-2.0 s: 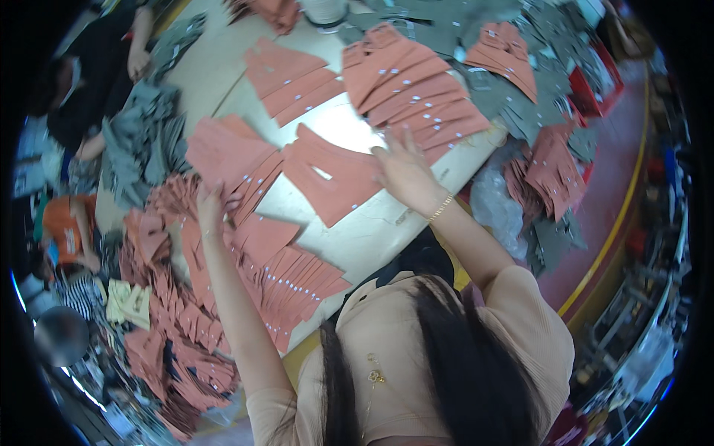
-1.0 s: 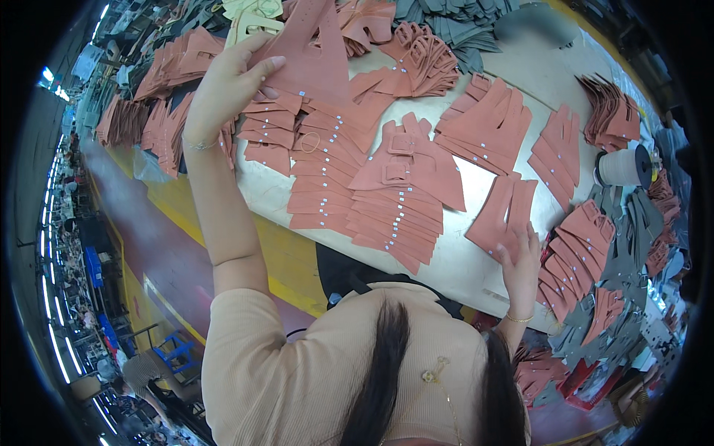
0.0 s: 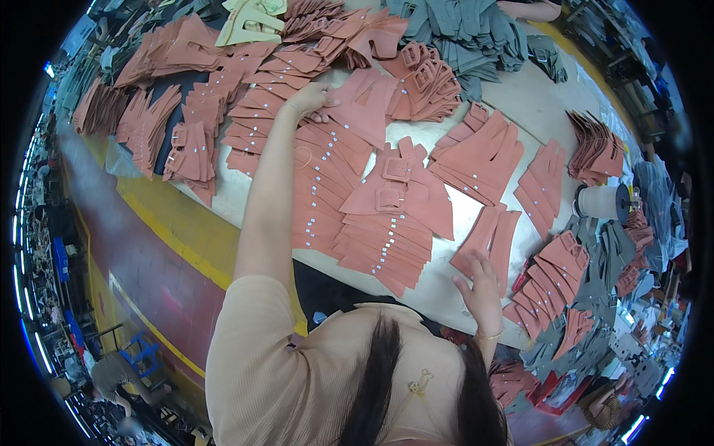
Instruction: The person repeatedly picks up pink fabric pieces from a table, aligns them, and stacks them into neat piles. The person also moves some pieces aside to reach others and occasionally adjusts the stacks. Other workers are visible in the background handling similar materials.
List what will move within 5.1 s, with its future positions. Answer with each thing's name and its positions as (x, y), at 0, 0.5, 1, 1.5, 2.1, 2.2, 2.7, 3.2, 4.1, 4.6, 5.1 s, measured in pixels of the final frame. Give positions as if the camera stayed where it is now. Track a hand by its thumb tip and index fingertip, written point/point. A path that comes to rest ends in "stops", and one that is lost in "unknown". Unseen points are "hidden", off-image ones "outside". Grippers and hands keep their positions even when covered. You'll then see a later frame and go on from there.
pink slotted fabric piece: (363, 106) (363, 107) (399, 122) stops
pink slotted fabric piece: (488, 243) (488, 243) (488, 243) (488, 243) (483, 246) (484, 246) (490, 250) (559, 156) (558, 180) stops
left hand: (339, 100)/(336, 95) (327, 103)/(317, 87) (433, 141)/(433, 117) (448, 160)/(444, 130) (449, 160)/(447, 133) (449, 160)/(445, 136) (444, 160)/(440, 134) (448, 162)/(441, 139) (449, 157)/(441, 137) (452, 160)/(443, 142) (451, 158)/(445, 141)
right hand: (456, 280)/(470, 256) (458, 280)/(472, 255) (425, 311)/(442, 281) (476, 283)/(493, 274) (477, 281)/(500, 272) (479, 281)/(502, 272) (489, 279)/(498, 270) (573, 174)/(576, 169) (486, 271)/(504, 258) stops

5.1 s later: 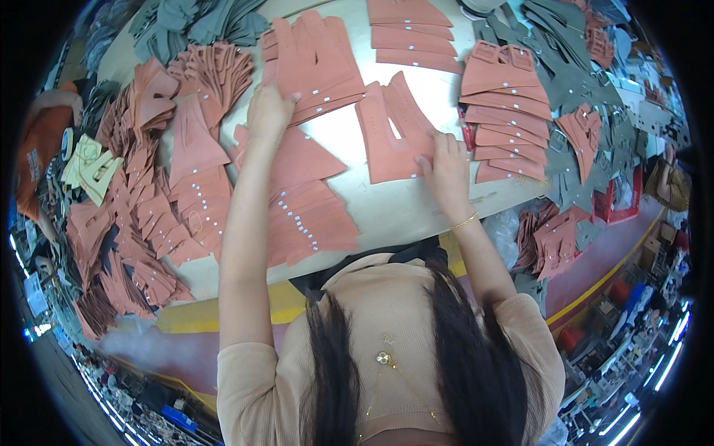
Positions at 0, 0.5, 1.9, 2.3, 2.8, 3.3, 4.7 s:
pink slotted fabric piece: (414, 42) (414, 42) (406, 43) (414, 19) (344, 12) (328, 67) (377, 130)
pink slotted fabric piece: (315, 60) (315, 60) (314, 59) (312, 59) (190, 78) (209, 41) (384, 142)
left hand: (295, 95)/(279, 86) (294, 95)/(272, 83) (296, 97)/(278, 87) (288, 90)/(271, 81) (171, 82)/(172, 83) (168, 64)/(172, 58) (340, 126)/(351, 133)
right hand: (423, 158)/(431, 132) (423, 159)/(430, 133) (435, 41)/(452, 30) outside outside (357, 88)/(364, 75) (421, 144)/(427, 140)

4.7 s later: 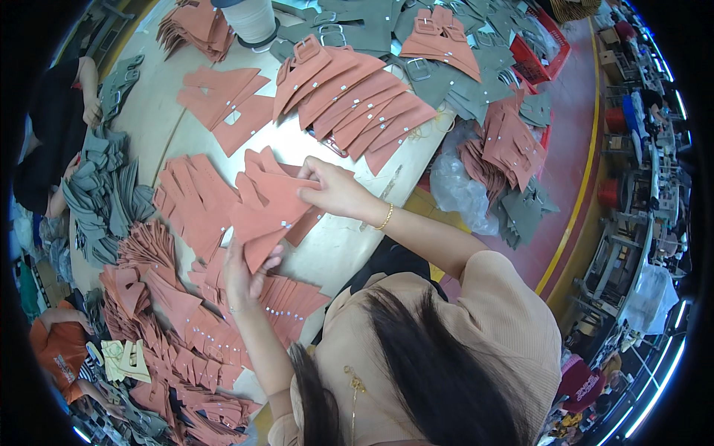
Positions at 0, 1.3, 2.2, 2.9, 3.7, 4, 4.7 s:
pink slotted fabric piece: (271, 204) (287, 210) hidden hidden hidden hidden hidden
pink slotted fabric piece: (262, 223) (286, 223) hidden hidden hidden hidden hidden
pink fabric piece with buckle: hidden (413, 98) (305, 220) (453, 22) (438, 43) stops
pink slotted fabric piece: (201, 201) (201, 201) (201, 201) (201, 201) (206, 193) (202, 191) (192, 188)
left hand: (237, 230)/(254, 223) (287, 230)/(285, 218) (303, 241)/(288, 221) (244, 253)/(238, 241) (209, 219)/(196, 221) (198, 213)/(187, 222) (186, 206)/(182, 212)
right hand: (298, 193)/(304, 184) (418, 89)/(413, 87) (320, 223)/(314, 227) (460, 39)/(451, 38) (346, 149)/(345, 147) (330, 191)/(326, 169) (332, 193)/(330, 172)

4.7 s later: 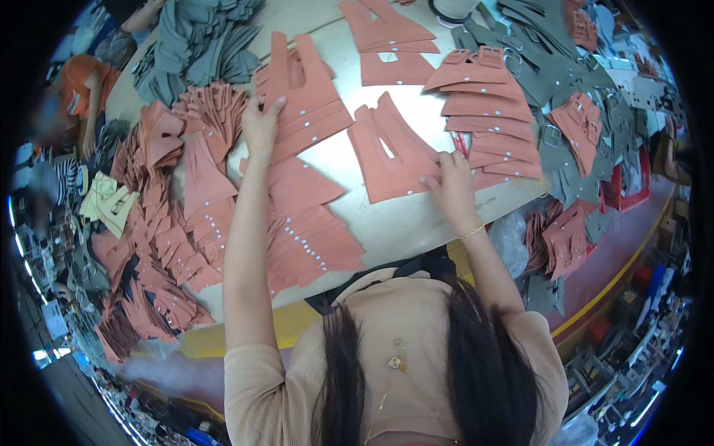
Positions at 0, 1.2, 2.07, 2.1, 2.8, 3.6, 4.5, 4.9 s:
pink slotted fabric piece: (299, 87) (298, 86) (298, 83) (297, 84) (299, 83) (290, 81) (300, 81) (276, 74)
pair of pink slotted fabric pieces: (394, 156) (391, 155) (389, 151) (389, 151) (387, 147) (365, 107) (381, 119) (381, 119)
pink slotted fabric piece: hidden hidden hidden hidden (398, 184) (398, 184) (411, 175) (464, 196)
left hand: (284, 98)/(273, 101) (287, 105)/(279, 101) (285, 105)/(273, 102) (286, 105)/(273, 102) (288, 106)/(273, 100) (291, 105)/(274, 100) (292, 104)/(277, 99) (273, 84)/(254, 72)
right hand: (426, 179)/(438, 162) (424, 174)/(431, 161) (421, 147)/(427, 136) (421, 147)/(427, 136) (424, 153)/(429, 141) (408, 105)/(410, 89) (437, 163)/(441, 156) (485, 167)/(478, 159)

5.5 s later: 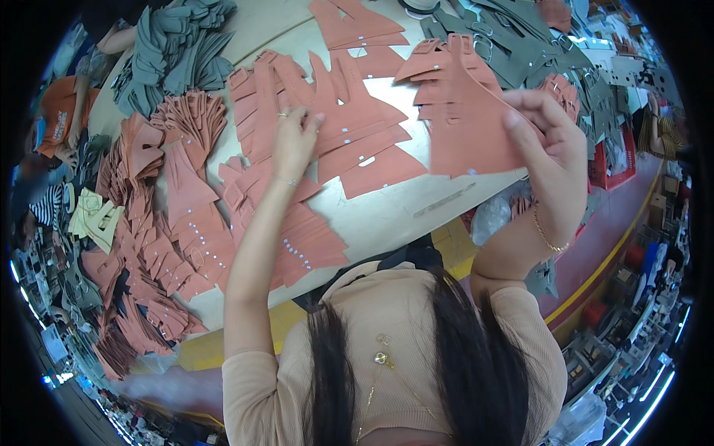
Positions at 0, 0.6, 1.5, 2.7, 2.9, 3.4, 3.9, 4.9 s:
pink slotted fabric piece: (471, 120) (348, 116) (355, 125) (356, 136) (358, 136) hidden hidden hidden
pink slotted fabric piece: (292, 139) (204, 107) (327, 136) (341, 148) (345, 149) hidden hidden hidden
pink fabric piece with buckle: hidden (460, 105) (460, 105) (482, 100) (504, 114) (368, 147) (412, 131) (557, 108)
left hand: (319, 114)/(306, 112) (182, 113)/(184, 113) (304, 128)/(313, 139) (332, 151)/(333, 145) (329, 145)/(335, 143) (337, 144)/(336, 142) (364, 163)/(350, 138) (252, 140)/(237, 133)
right hand: (507, 114)/(499, 98) (374, 139)/(387, 128) (373, 128)/(366, 123) (509, 89)/(501, 88) (512, 107)/(499, 106) (382, 154)/(373, 166) (439, 136)/(423, 129) (561, 124)/(546, 133)

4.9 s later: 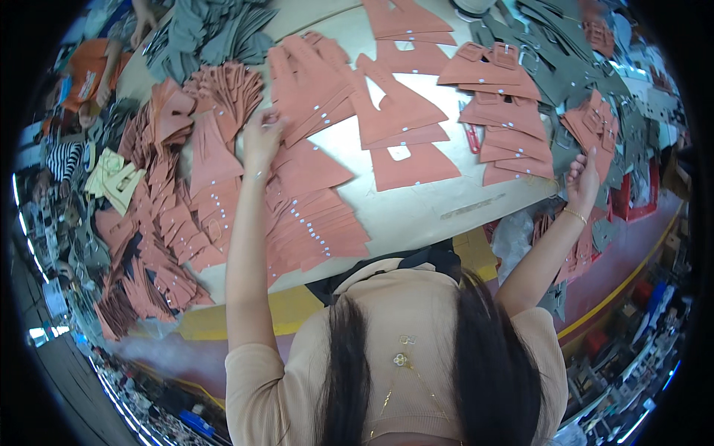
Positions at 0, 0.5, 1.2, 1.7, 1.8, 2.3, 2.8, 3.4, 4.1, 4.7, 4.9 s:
pink slotted fabric piece: (299, 87) (301, 84) (307, 85) (289, 81) (294, 79) (297, 105) (304, 100) (267, 105) (117, 247) (216, 149) (217, 150)
pink slotted fabric piece: (413, 166) (413, 166) (407, 166) (447, 190) (469, 196) (309, 88) (311, 86) (268, 101) (126, 221) (217, 139) (218, 140)
left hand: (287, 119)/(271, 110) (301, 113)/(283, 106) (302, 114)/(286, 108) (293, 103)/(283, 97) (290, 102)/(290, 96) (269, 102)/(291, 103) (290, 112)/(294, 110) (231, 107)/(234, 89) (105, 236)/(104, 227) (209, 153)/(206, 152) (210, 153)/(207, 153)
right hand: (595, 148)/(579, 155) (453, 161)/(466, 152) (436, 161)/(447, 157) (459, 175)/(461, 181) (461, 188)/(465, 191) (333, 93)/(334, 92) (330, 100)/(330, 92) (382, 150)/(383, 145) (391, 160)/(387, 155) stops

